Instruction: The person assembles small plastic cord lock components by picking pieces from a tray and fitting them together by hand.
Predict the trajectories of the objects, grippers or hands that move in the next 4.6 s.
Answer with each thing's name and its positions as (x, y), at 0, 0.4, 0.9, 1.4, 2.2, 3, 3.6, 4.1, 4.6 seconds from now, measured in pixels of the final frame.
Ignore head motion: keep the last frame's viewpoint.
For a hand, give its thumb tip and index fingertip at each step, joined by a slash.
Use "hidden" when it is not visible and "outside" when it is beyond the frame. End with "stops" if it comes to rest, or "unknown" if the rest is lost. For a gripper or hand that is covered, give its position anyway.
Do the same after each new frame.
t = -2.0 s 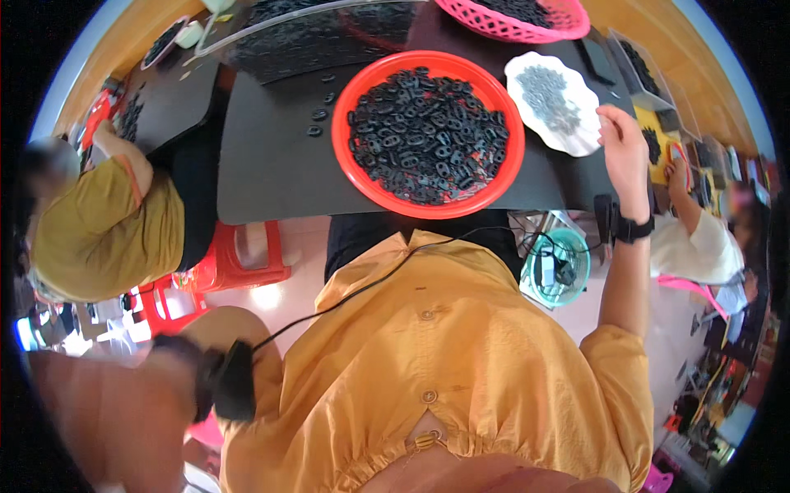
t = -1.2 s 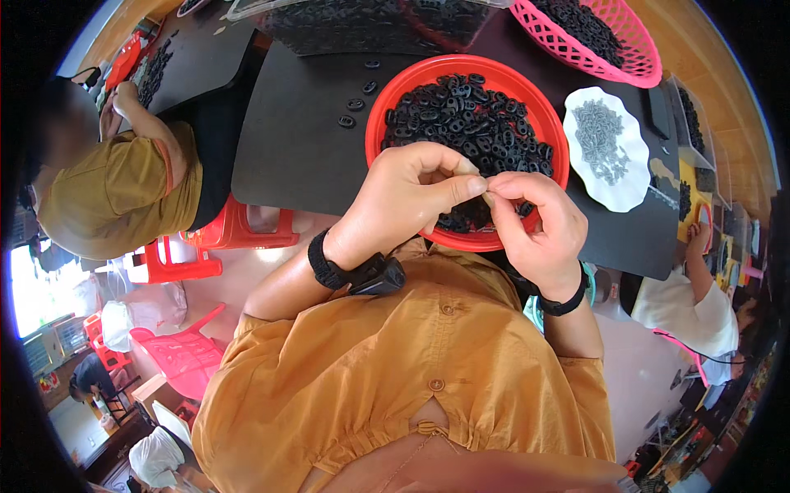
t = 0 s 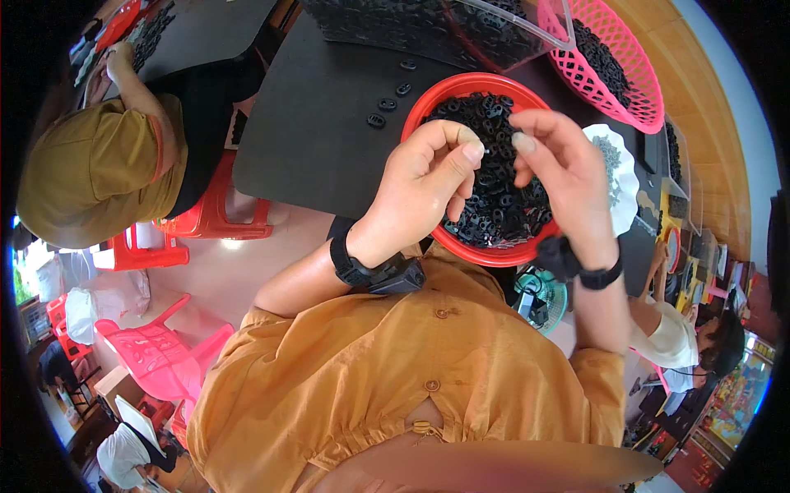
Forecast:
black plastic cord lock plunger: (515, 132) (522, 174) (530, 194) (532, 201) (525, 202) (546, 196) (543, 194) (532, 190) (506, 188)
small metal spring: (483, 149) (509, 171) (521, 191) (525, 198) (520, 201) hidden hidden hidden hidden
black plastic cord lock housing: hidden hidden hidden hidden hidden hidden hidden (481, 165) (497, 193)
left hand: (476, 148)/(478, 156) (498, 166)/(500, 174) (511, 187)/(512, 190) (517, 196)/(514, 197) (510, 199)/(509, 199) (454, 123)/(464, 108) (453, 156)/(457, 142) (479, 177)/(484, 155) (490, 204)/(498, 168)
right hand: (519, 144)/(513, 128) (529, 182)/(525, 160) (540, 202)/(535, 180) (538, 210)/(535, 191) (526, 213)/(528, 191) (542, 205)/(545, 183) (541, 201)/(541, 180) (541, 201)/(541, 180) (511, 196)/(512, 183)

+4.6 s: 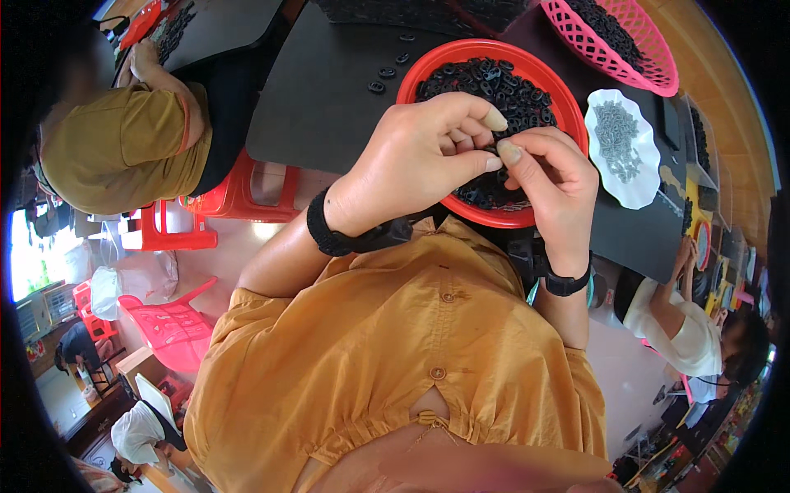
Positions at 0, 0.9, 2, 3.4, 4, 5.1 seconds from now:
left hand: (488, 160)/(492, 122) (479, 157)/(484, 133) (475, 142)/(469, 127) (483, 139)/(485, 121) (492, 135)/(489, 128) (490, 142)/(488, 131)
right hand: (509, 151)/(509, 137) (520, 148)/(513, 129) (487, 162)/(494, 128) (547, 105)/(547, 94) (551, 122)/(545, 111) (552, 114)/(544, 105)

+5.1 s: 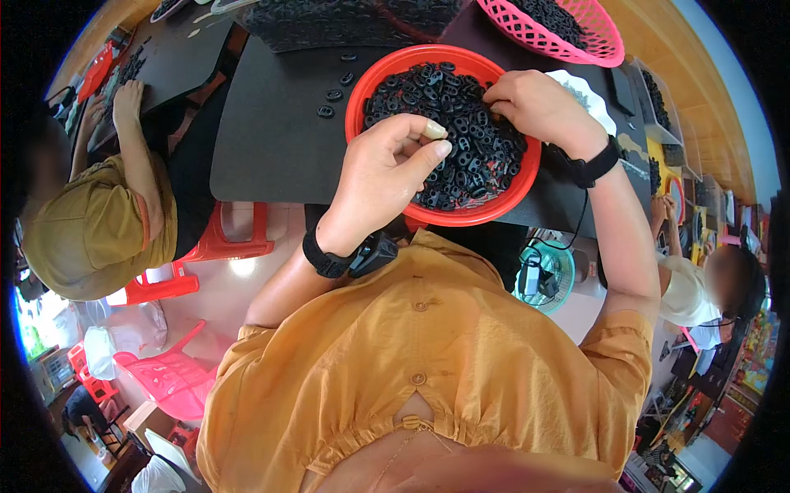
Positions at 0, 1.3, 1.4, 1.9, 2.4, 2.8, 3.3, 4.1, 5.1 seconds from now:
black plastic cord lock plunger: hidden (448, 125) (448, 124) (462, 129) (467, 121) (478, 139) (467, 156) (462, 150) (464, 146)
small metal spring: hidden (441, 125) (445, 126) (459, 130) hidden hidden hidden hidden (472, 142)
left hand: (442, 147)/(439, 136) (432, 126)/(433, 123) (436, 127)/(437, 121) (452, 137)/(449, 127) (448, 118)/(451, 126) (459, 150)/(452, 143) (453, 156)/(454, 145) (443, 146)/(455, 133) (443, 149)/(447, 139)
right hand: (501, 107)/(492, 99) (459, 137)/(461, 124) (458, 132)/(460, 124) (474, 131)/(462, 147) (480, 136)/(483, 114) (485, 138)/(486, 128) (481, 151)/(478, 145) (476, 152)/(469, 141) (495, 140)/(473, 133)

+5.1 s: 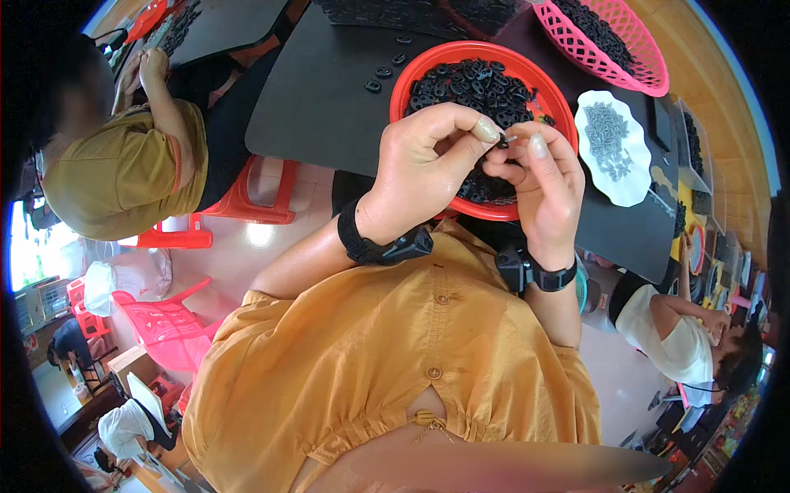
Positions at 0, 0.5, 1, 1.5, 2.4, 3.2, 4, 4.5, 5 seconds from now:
black plastic cord lock plunger: (502, 141) (526, 140) (523, 145) (519, 146) (517, 134) (499, 146) (493, 144) stops
small metal spring: (511, 138) (526, 150) hidden hidden (508, 139) hidden hidden hidden hidden
black plastic cord lock housing: hidden hidden (457, 156) (463, 151) (487, 153) (493, 160) (487, 149) stops
left hand: (482, 140)/(488, 130) (493, 125)/(511, 113) (457, 165)/(455, 145) (463, 159)/(461, 142) (481, 159)/(479, 129) (481, 161)/(480, 146) (481, 153)/(479, 138) stops
right hand: (533, 139)/(514, 130) (541, 131)/(523, 144) (539, 146)/(525, 138) (533, 149)/(522, 140) (521, 141)/(521, 129) (508, 149)/(504, 138) (503, 153)/(499, 137) (502, 147)/(498, 134) (500, 147)/(495, 134)

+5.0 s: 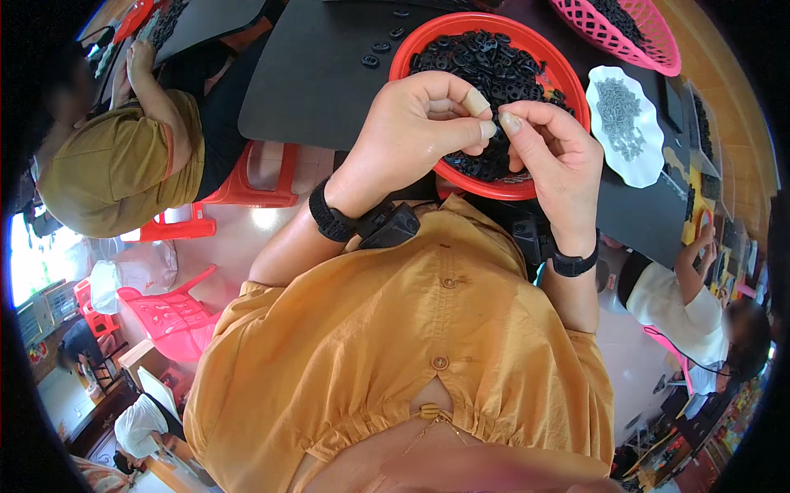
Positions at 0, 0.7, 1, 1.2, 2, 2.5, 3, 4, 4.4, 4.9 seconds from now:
left hand: (487, 126)/(484, 112) (485, 118)/(483, 105) (481, 120)/(480, 110) (480, 115)/(483, 102) (469, 100)/(467, 89) (463, 97)/(462, 87) (464, 108)/(463, 91) (455, 82)/(459, 74) (448, 79)/(453, 67) (480, 56)/(496, 57)
right hand: (510, 122)/(504, 108) (494, 139)/(504, 112) (489, 141)/(498, 123) (505, 130)/(514, 109) (514, 135)/(508, 109) (494, 73)/(495, 65) (479, 97)/(470, 93) (552, 79)/(548, 63) (534, 105)/(532, 99) (508, 64)/(505, 65)

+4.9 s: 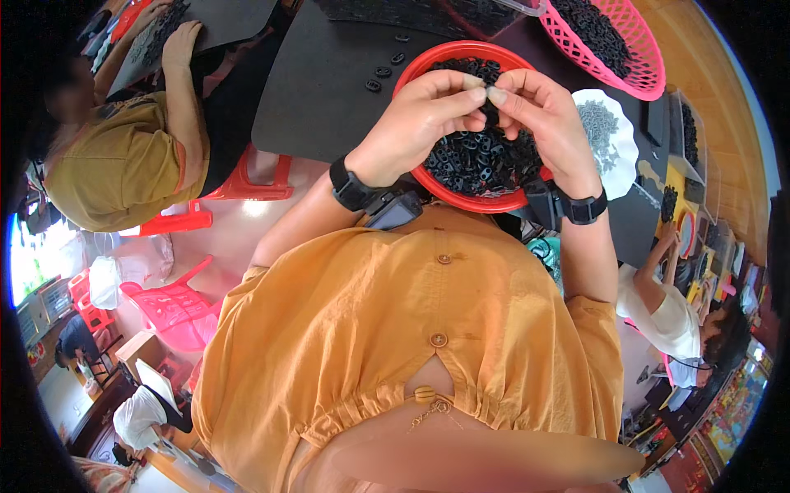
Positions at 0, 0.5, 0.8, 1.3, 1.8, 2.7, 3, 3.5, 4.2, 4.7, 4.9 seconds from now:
black plastic cord lock plunger: hidden hidden hidden hidden (508, 130) (499, 99) (500, 100) (484, 91) (486, 106) (498, 102) (512, 99)
left hand: (473, 89)/(486, 87) (466, 89)/(474, 96) (466, 95)/(471, 102) (472, 104)/(476, 105) (477, 109)/(480, 112) (489, 94)/(493, 98) (490, 96)/(491, 95) (473, 84)/(475, 85) (478, 95)/(478, 99) (474, 89)/(486, 87) (455, 77)/(470, 64)
right hand: (497, 95)/(494, 93) (505, 185)/(499, 183) (522, 168)/(513, 164) (511, 169)/(512, 167) (511, 136)/(510, 127) (510, 113)/(510, 98) (507, 112)/(510, 104) (493, 98)/(493, 86) (494, 110)/(490, 97) (508, 107)/(500, 91) (519, 106)/(511, 86)

